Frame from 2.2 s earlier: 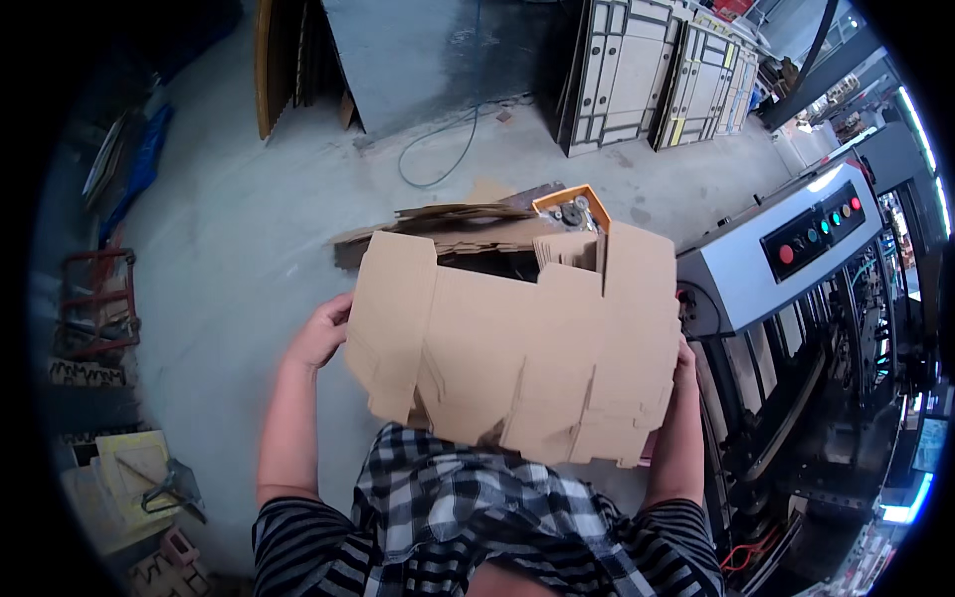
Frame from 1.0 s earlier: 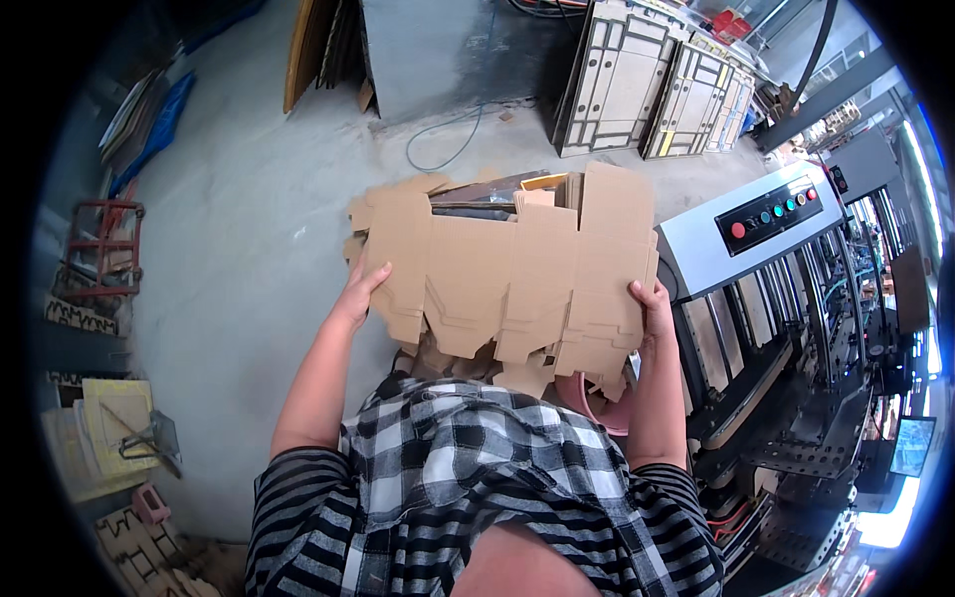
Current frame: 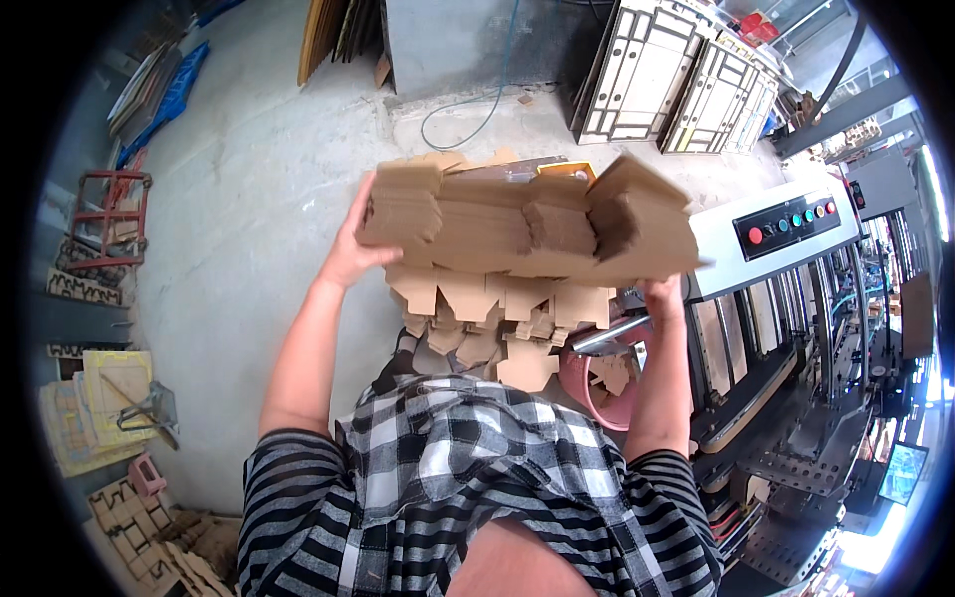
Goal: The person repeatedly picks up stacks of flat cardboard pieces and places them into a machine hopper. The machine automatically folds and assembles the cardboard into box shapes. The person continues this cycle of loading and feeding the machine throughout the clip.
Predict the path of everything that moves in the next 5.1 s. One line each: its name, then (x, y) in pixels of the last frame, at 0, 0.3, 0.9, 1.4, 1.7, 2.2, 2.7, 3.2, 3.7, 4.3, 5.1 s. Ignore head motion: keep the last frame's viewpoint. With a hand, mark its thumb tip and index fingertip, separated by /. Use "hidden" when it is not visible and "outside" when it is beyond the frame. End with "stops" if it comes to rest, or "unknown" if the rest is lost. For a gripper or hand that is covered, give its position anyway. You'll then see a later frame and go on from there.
stack of die-cut cardboard blanks: (522, 227) (526, 227) (531, 237) (528, 236) (526, 235) (531, 223) (529, 224) (516, 230) (564, 247) (820, 554) (795, 507)
left hand: (402, 250)/(373, 172) (402, 263)/(374, 181) (405, 266)/(380, 178) (400, 263)/(377, 181) (397, 267)/(378, 179) (513, 266)/(515, 172) (527, 263)/(510, 180) (508, 262)/(497, 193) (544, 279)/(560, 203) (699, 436)/(755, 400) (670, 474)/(712, 448)
right hand: (642, 283)/(647, 249) (629, 289)/(630, 256) (639, 290)/(639, 262) (640, 288)/(638, 259) (624, 289)/(624, 258) (625, 285)/(626, 252) (624, 282)/(624, 250) (643, 238)/(662, 175) (566, 273)/(579, 223) (805, 568)/(812, 558) (794, 513)/(792, 505)

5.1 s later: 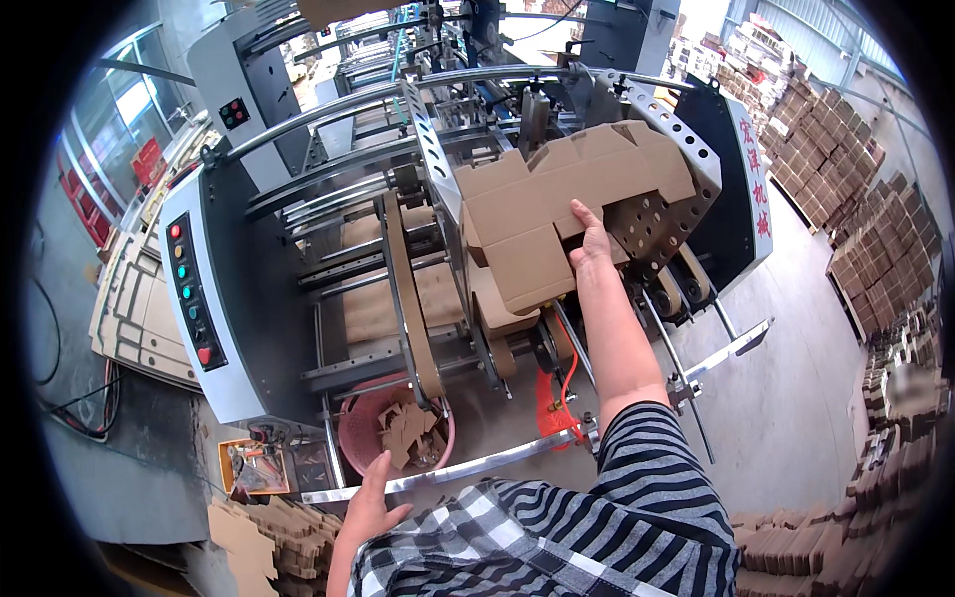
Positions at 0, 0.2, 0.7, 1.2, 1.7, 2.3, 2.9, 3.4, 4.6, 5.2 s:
stack of die-cut cardboard blanks: (567, 194) (563, 216) (562, 223) (555, 227) (547, 242) (545, 246) (542, 241) (533, 244) (541, 252) (543, 258)
left hand: (409, 511)/(384, 453) (415, 503)/(393, 447) (420, 500)/(402, 445) (429, 495)/(425, 444) (420, 498)/(410, 454) (468, 444)/(462, 406) (490, 287)/(476, 281) (516, 308)/(481, 280) (487, 369)/(472, 345) (487, 412)/(486, 393)
right hand: (573, 199)/(566, 197) (567, 222)/(561, 222) (564, 236)/(563, 242) (558, 231)/(558, 237) (615, 219)/(613, 236) (632, 223)/(635, 225) (627, 224)/(633, 230) (629, 240)/(626, 245) (509, 337)/(517, 339) (626, 292)/(626, 292)

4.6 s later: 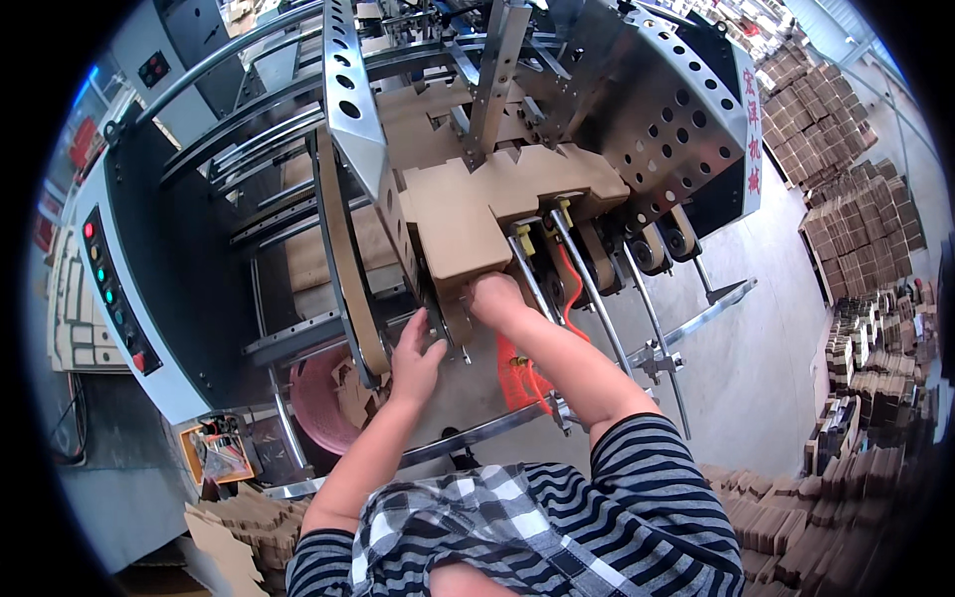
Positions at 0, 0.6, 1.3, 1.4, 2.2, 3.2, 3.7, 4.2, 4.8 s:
stack of die-cut cardboard blanks: (224, 549) (224, 549) (224, 549) (224, 549) (224, 549) (261, 568) (265, 572) (264, 586) outside
left hand: (441, 339)/(422, 308) (444, 389)/(442, 363) (476, 327)/(477, 299) (475, 300)/(473, 278) (425, 500)/(424, 484) outside outside outside outside
right hand: (466, 295)/(476, 296) (603, 239)/(602, 237) (599, 217)/(600, 217) (598, 220)/(598, 219) (477, 310)/(478, 297) (223, 503)/(233, 490) (234, 504)/(244, 492) (250, 540)/(247, 518) (243, 562)/(236, 539)

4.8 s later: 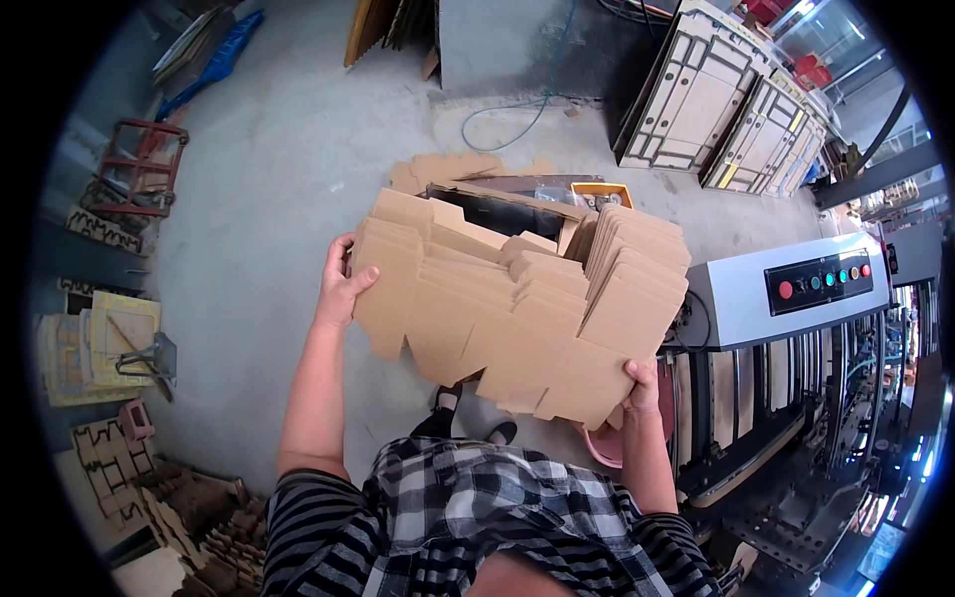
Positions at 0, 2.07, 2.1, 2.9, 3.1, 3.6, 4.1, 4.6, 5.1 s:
stack of die-cut cardboard blanks: (510, 316) (540, 269) (538, 269) (533, 279) (533, 281) (543, 225) (528, 253) (529, 290) (522, 321)
flat die-cut cardboard sheet: hidden hidden hidden (529, 232) (529, 232) (529, 232) (529, 232) (517, 236) (507, 263)
left hand: (378, 269)/(360, 235) (431, 262)/(400, 193) (428, 265)/(399, 198) (492, 309)/(535, 241) (496, 302)/(530, 236) (493, 242)/(532, 174) (496, 270)/(516, 219) (478, 296)/(509, 249) (460, 337)/(491, 282)
right hand: (630, 363)/(623, 330) (635, 327)/(648, 291) (632, 328)/(645, 291) (625, 327)/(645, 289) (625, 330)/(644, 291) (646, 293)/(674, 251) (611, 307)/(614, 286) (608, 220)/(607, 223) (590, 258)/(580, 248)

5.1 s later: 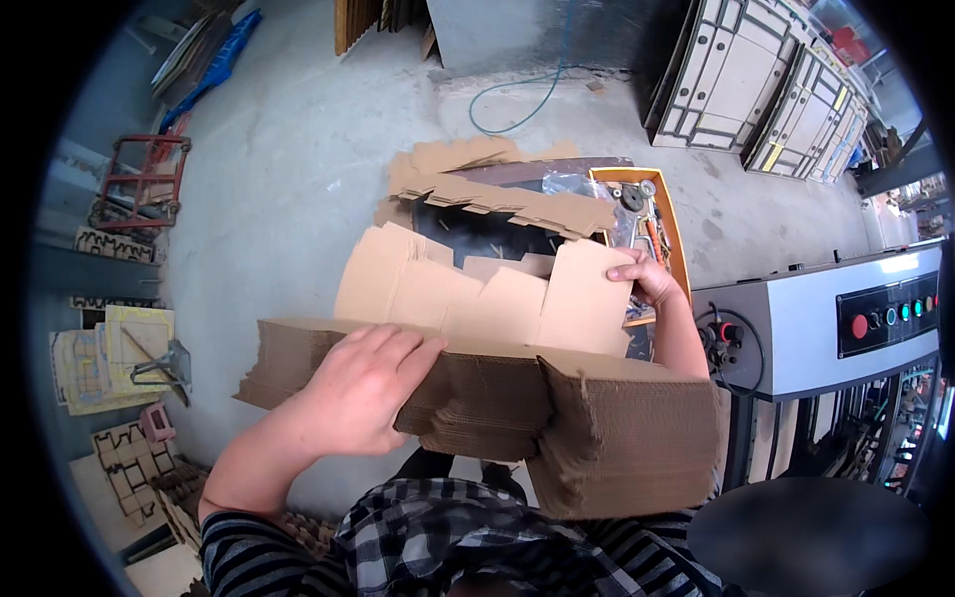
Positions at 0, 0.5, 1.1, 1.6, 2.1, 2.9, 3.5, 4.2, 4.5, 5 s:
stack of die-cut cardboard blanks: (485, 403) (488, 389) (504, 356) (507, 323) (485, 370) (500, 357) (492, 343) (480, 350) (486, 350) (826, 451)
flat die-cut cardboard sheet: (485, 296) (508, 205) stops
left hand: (399, 420)/(439, 345) (410, 418)/(443, 347) (423, 383)/(462, 302) (463, 342)/(489, 264) (418, 391)/(454, 318) (444, 384)/(471, 306) (464, 386)/(470, 287) (431, 351)/(454, 281) (427, 365)/(455, 287) (490, 380)/(499, 349)
right hand: (611, 275)/(600, 258) (669, 332)/(678, 305) (620, 417)/(634, 380) (644, 364)/(681, 313) (609, 452)/(675, 363) (610, 431)/(631, 398) (601, 423)/(621, 380) (492, 384)/(496, 305) (524, 383)/(543, 319) (765, 549)/(817, 490)

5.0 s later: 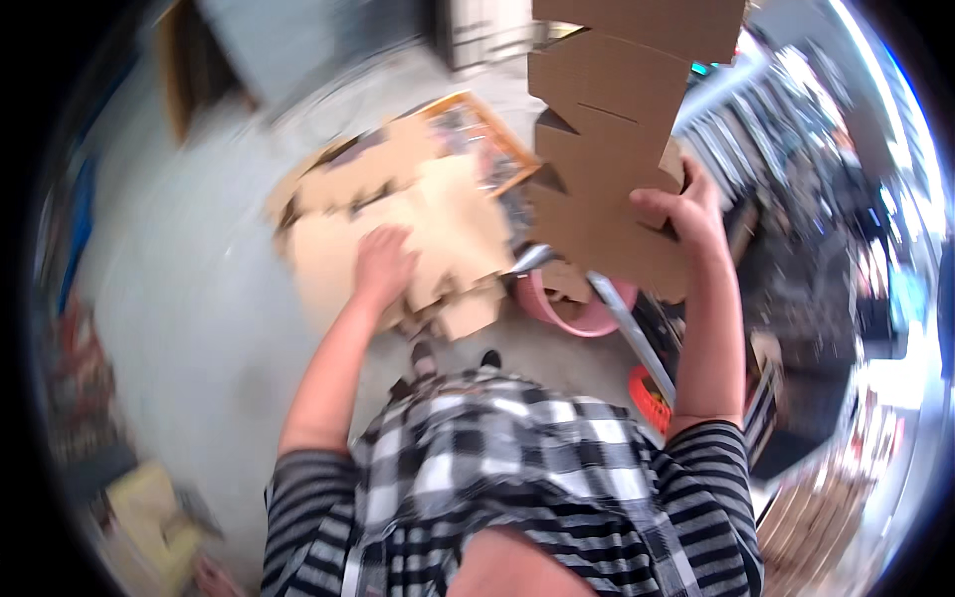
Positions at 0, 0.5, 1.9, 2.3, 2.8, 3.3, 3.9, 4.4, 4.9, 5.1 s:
stack of die-cut cardboard blanks: (619, 127) (849, 390) (797, 350) (779, 345) (765, 345) (762, 340) (760, 344) (787, 357) stops
left hand: (413, 255)/(406, 231) (475, 234)/(470, 202) (599, 320)/(609, 278) (580, 326)/(586, 284) (585, 336)/(580, 303) (581, 338)/(582, 307) (592, 350)/(594, 320) (581, 355)/(586, 326) (556, 369)/(555, 345) (484, 329)/(479, 313)
right hand: (637, 197)/(655, 160) (849, 414)/(846, 402) (803, 350)/(796, 348) (787, 345)/(772, 349) (786, 381)/(763, 389) (785, 372)/(763, 370) (786, 394)/(761, 399) (782, 384)/(776, 385) (722, 380)/(720, 381) (619, 353)/(613, 339)

